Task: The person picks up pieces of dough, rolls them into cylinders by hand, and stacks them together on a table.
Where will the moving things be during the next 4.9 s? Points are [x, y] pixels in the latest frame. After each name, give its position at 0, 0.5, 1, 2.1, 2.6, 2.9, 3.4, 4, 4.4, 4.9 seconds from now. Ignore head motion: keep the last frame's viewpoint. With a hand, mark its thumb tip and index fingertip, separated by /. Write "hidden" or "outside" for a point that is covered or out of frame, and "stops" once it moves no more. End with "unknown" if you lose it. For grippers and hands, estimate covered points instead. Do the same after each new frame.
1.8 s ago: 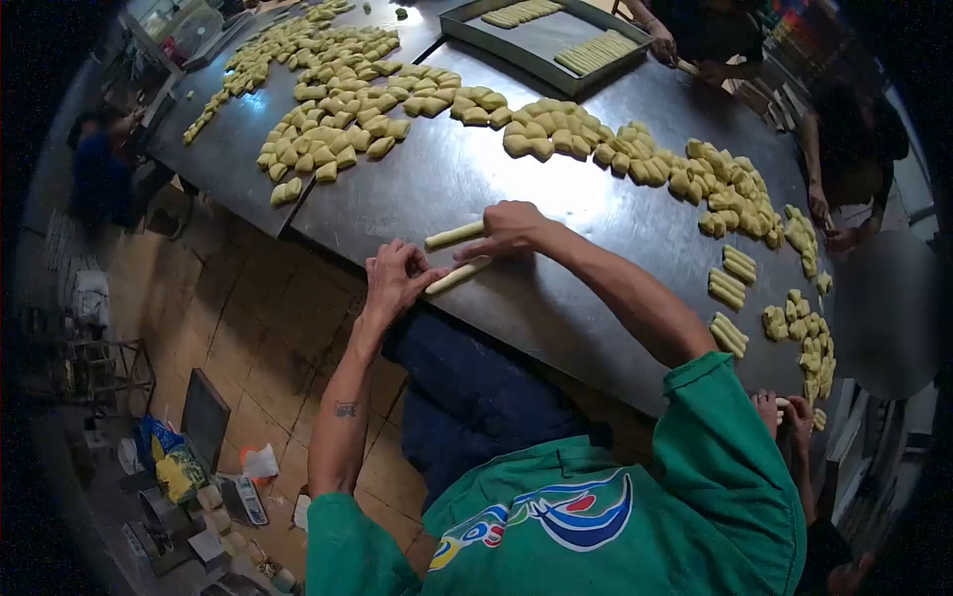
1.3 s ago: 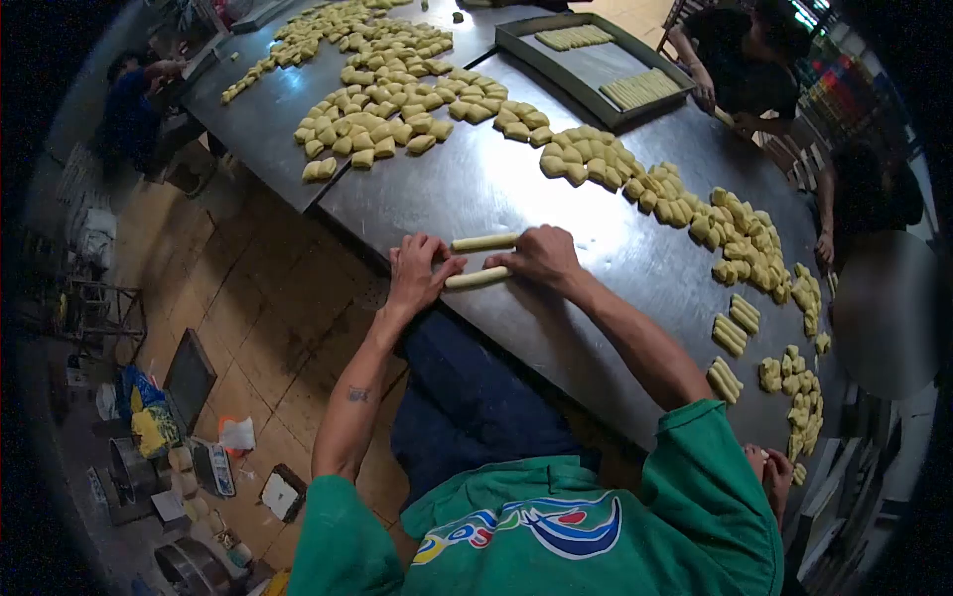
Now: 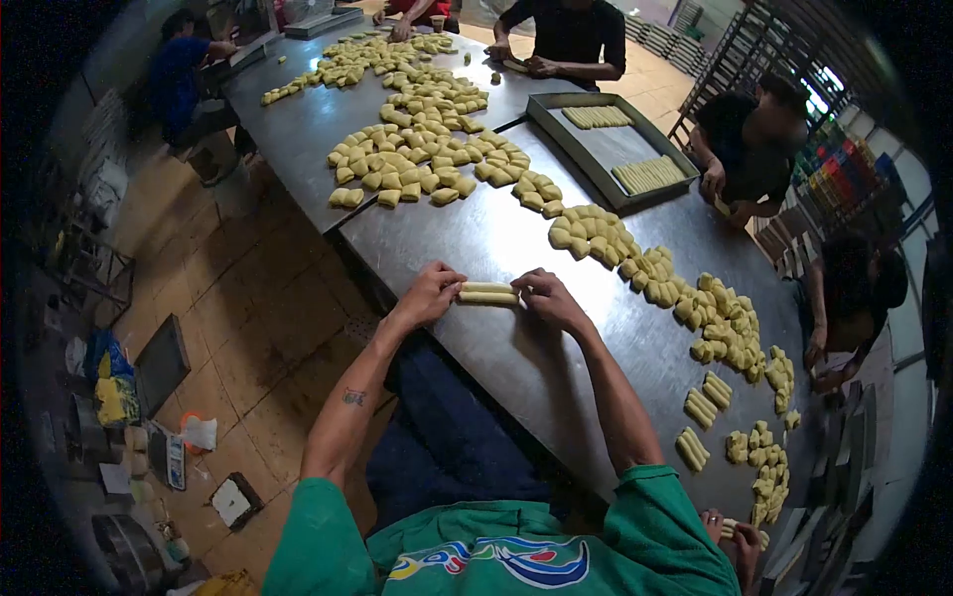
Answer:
yellow dough stick: [487, 289] [508, 291] stops
yellow dough stick: [487, 298] [507, 300] stops
yellow dough piece: hidden hidden [565, 225] [565, 225] [566, 222] [559, 228] [487, 238] [449, 277] [471, 305] [505, 337]
yellow dough piece: [560, 237] [560, 237] [560, 237] [476, 247] [468, 243] stops
left hand: [463, 288]/[464, 279] [487, 301]/[490, 284] [505, 264]/[494, 253] [483, 230]/[473, 231] [566, 225]/[551, 222] [546, 229]/[537, 230] [479, 232]/[471, 203] [453, 275]/[453, 261] [471, 313]/[481, 299] [498, 326]/[501, 328]
right hand: [523, 298]/[515, 288] [523, 306]/[523, 288] [557, 298]/[557, 295] [564, 300]/[568, 280] [565, 297]/[576, 275] [564, 293]/[585, 271] [529, 283]/[537, 268] [469, 285]/[459, 276] [489, 300]/[483, 300] [515, 317]/[511, 328]

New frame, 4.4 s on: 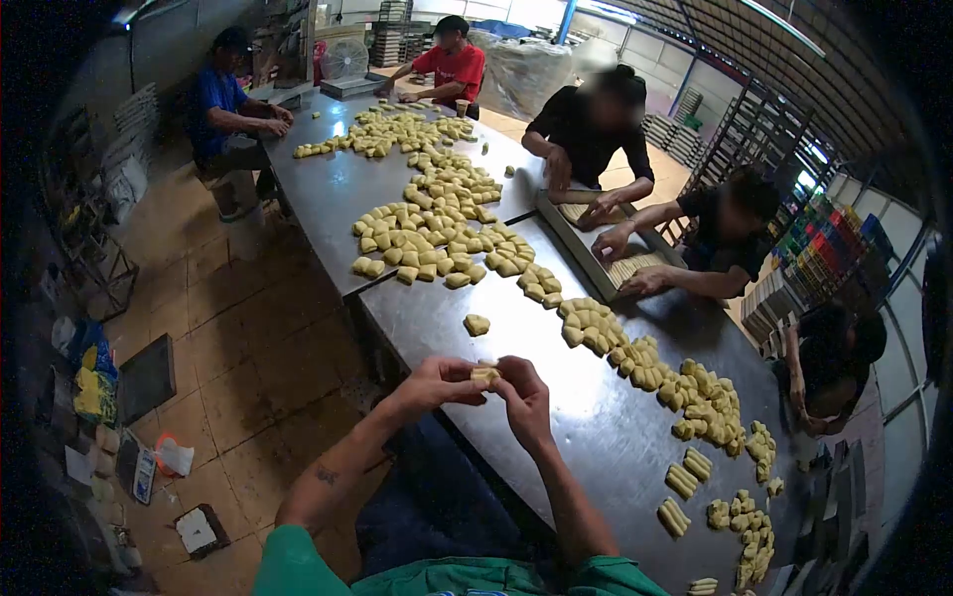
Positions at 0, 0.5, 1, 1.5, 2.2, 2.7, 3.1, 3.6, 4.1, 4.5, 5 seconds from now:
yellow dough piece: [485, 374] [509, 406] [495, 413] [481, 412] [482, 411] [487, 414] [483, 413] [480, 411] [488, 406] stops
left hand: [482, 382]/[490, 372] [502, 397]/[503, 400] [494, 404]/[489, 404] [471, 408]/[456, 402] [479, 416]/[459, 402] [477, 416]/[461, 402] [475, 408]/[459, 396] [483, 410]/[455, 394] [476, 410]/[455, 394] stops
right hand: [499, 373]/[493, 373] [517, 391]/[512, 400] [500, 403]/[503, 412] [498, 409]/[504, 421] [487, 421]/[520, 422] [496, 425]/[529, 418] [500, 408]/[530, 421] [492, 414]/[521, 406] [498, 415]/[523, 406] stops

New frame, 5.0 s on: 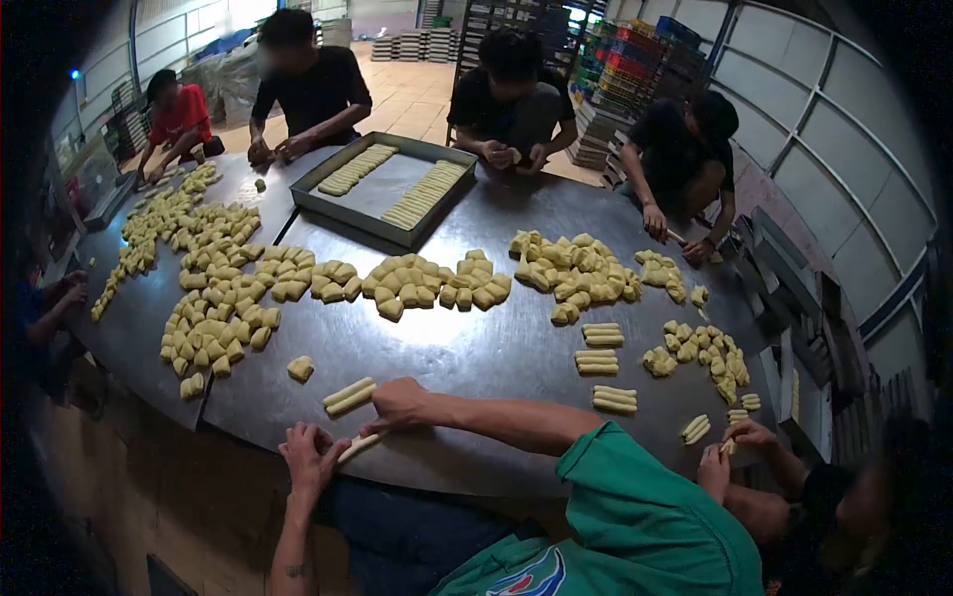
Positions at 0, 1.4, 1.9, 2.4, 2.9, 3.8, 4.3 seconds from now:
yellow dough stick: [348, 390] [348, 390] [348, 390] [348, 390] [342, 396] [427, 429] [645, 368]
yellow dough stick: [351, 401] [351, 401] [351, 401] [353, 400] [344, 403] [431, 436] [651, 372]
yellow dough piece: [359, 446] [358, 435] [342, 381] [343, 382] [338, 389] [422, 422] [640, 363]
left hand: [349, 447]/[325, 445] [329, 446]/[322, 440] [317, 399]/[315, 394] [320, 395]/[318, 388] [351, 417]/[331, 380] [412, 441]/[409, 432] [340, 438]/[346, 432]
right hand: [368, 436]/[395, 416] [375, 420]/[383, 412] [366, 370]/[361, 366] [366, 374]/[359, 368] [354, 410]/[343, 381] [440, 416]/[444, 409] [647, 352]/[645, 346]

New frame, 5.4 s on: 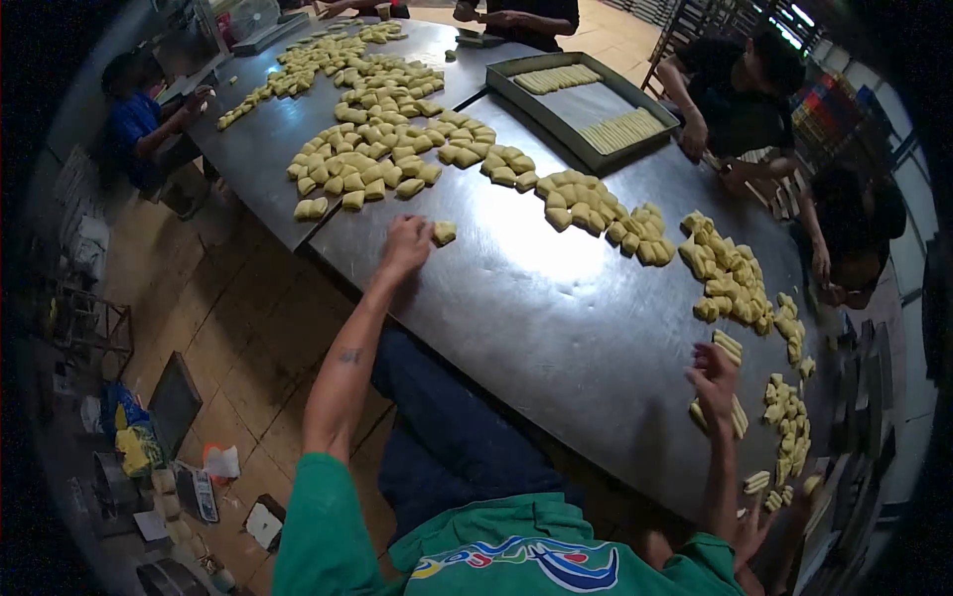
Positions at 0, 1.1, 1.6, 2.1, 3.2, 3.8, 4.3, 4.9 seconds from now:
yellow dough piece: [442, 232] [465, 342] [472, 332] [460, 325] stops
left hand: [428, 224]/[423, 221] [459, 341]/[460, 334] [468, 316]/[465, 319] [446, 326]/[432, 315] [453, 320]/[434, 311] [458, 325]/[435, 305] [457, 320]/[434, 309] [453, 317]/[431, 307]
right hand: [689, 370]/[696, 345] [475, 333]/[471, 324] [470, 320]/[477, 330] [475, 319]/[489, 330] [470, 313]/[517, 314] [469, 323]/[512, 320] [474, 317]/[518, 316] [475, 318]/[517, 317]

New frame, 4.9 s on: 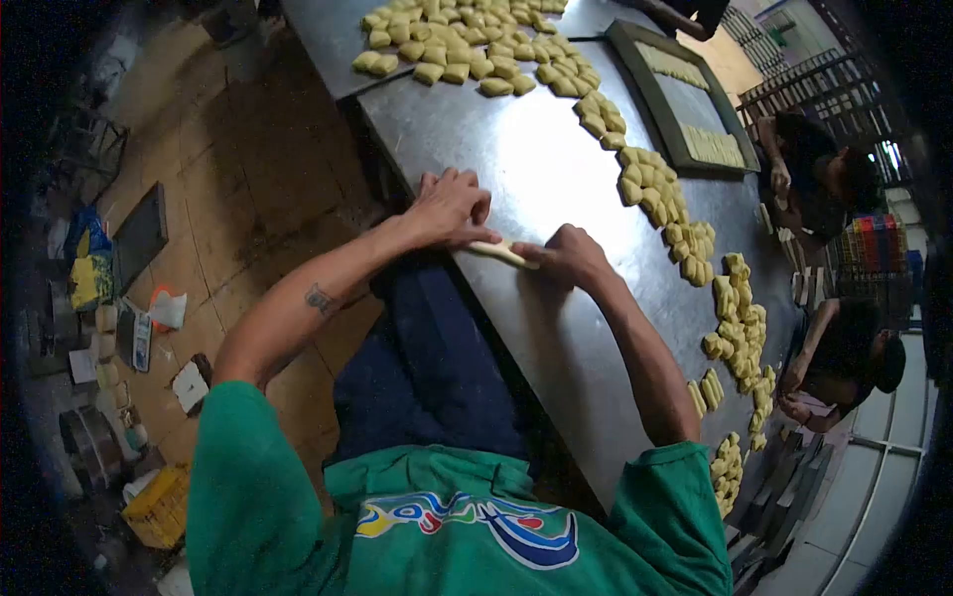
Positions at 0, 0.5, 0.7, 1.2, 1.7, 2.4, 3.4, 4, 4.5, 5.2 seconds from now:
yellow dough piece: [502, 252] [500, 251] [502, 248] [496, 240] [499, 240] [504, 236] [521, 216] stops
yellow dough piece: [630, 192] [630, 192] [630, 192] [630, 192] [630, 192] [630, 192] [630, 192] [581, 235] [545, 258] [513, 279]
left hand: [495, 240]/[472, 219] [499, 246]/[477, 218] [492, 237]/[467, 219] [492, 233]/[467, 213] [493, 229]/[470, 209] [491, 220]/[480, 210] [619, 186]/[602, 183] [576, 242]/[611, 224] [555, 267]/[557, 255] [519, 270]/[512, 262]
right hand: [517, 251]/[557, 269] [509, 252]/[550, 262] [525, 249]/[557, 265] [508, 239]/[565, 246] [525, 238]/[563, 251] [550, 234]/[558, 235] [596, 242]/[628, 233] [606, 234]/[584, 232] [561, 272]/[551, 262] [520, 273]/[526, 279]

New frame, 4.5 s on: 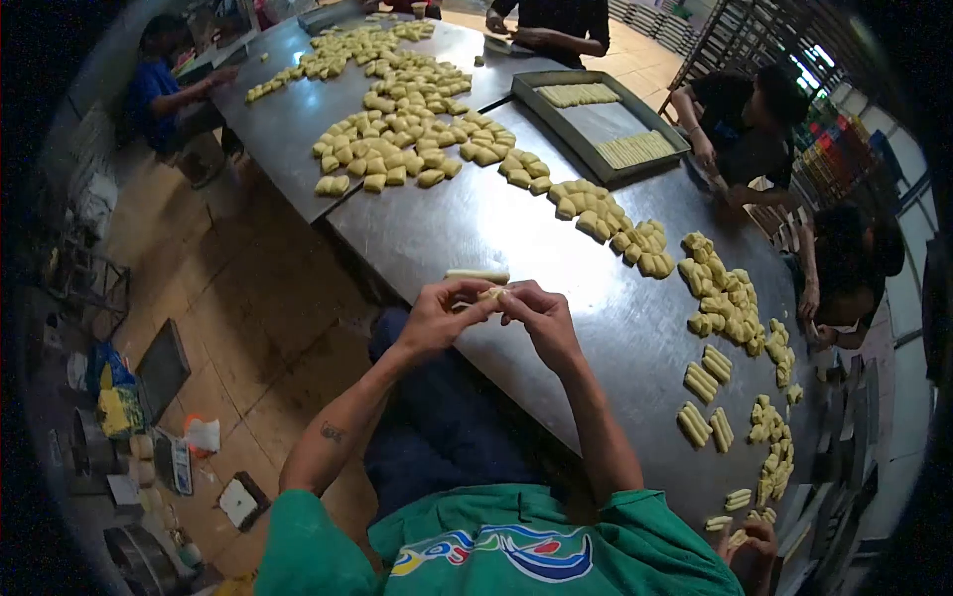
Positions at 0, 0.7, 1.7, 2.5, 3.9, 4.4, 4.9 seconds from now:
yellow dough piece: [493, 298] [484, 327] [482, 319] [479, 322] [475, 317] stops
left hand: [491, 299]/[495, 291] [482, 317]/[476, 313] [471, 328]/[443, 314] [474, 320]/[443, 305] [461, 309]/[434, 299] [461, 305]/[437, 295] [461, 291]/[439, 286]
right hand: [502, 303]/[496, 299] [481, 318]/[492, 322] [481, 329]/[518, 324] [485, 320]/[521, 312] [477, 311]/[522, 299] [479, 306]/[522, 298] [487, 296]/[524, 301]

